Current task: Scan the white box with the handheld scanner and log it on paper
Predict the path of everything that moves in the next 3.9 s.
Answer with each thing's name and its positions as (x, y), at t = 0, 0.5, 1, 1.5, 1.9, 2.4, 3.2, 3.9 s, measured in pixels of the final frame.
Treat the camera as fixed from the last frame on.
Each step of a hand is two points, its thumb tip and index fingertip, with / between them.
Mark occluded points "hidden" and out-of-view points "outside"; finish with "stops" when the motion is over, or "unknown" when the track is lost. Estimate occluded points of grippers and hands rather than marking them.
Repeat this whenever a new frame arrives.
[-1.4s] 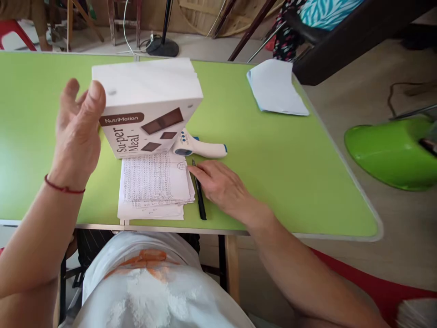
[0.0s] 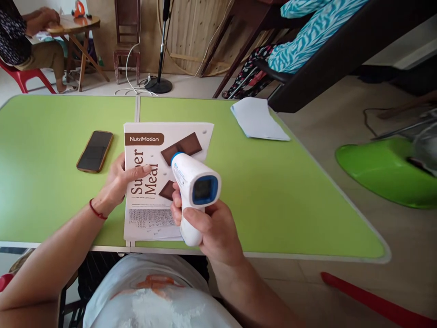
white Super Meal box: (163, 164) (166, 166) (166, 165) (159, 152) (153, 113) (159, 113) stops
white and blue handheld scanner: (194, 193) (189, 191) (189, 193) (221, 183) (222, 169) (217, 162) stops
black pen: (202, 213) (202, 213) (202, 213) (202, 213) (202, 213) (202, 213) (251, 186) (203, 160)
left hand: (153, 169)/(149, 159) (153, 173)/(143, 158) (155, 174)/(144, 156) (145, 163)/(137, 146) (147, 132)/(134, 111) unknown
right hand: (178, 209)/(174, 198) (174, 206)/(172, 198) (174, 207)/(171, 199) (198, 203)/(196, 196) (217, 178)/(219, 167) (201, 198)/(206, 196) (218, 170)/(209, 170) (176, 162)/(177, 164)

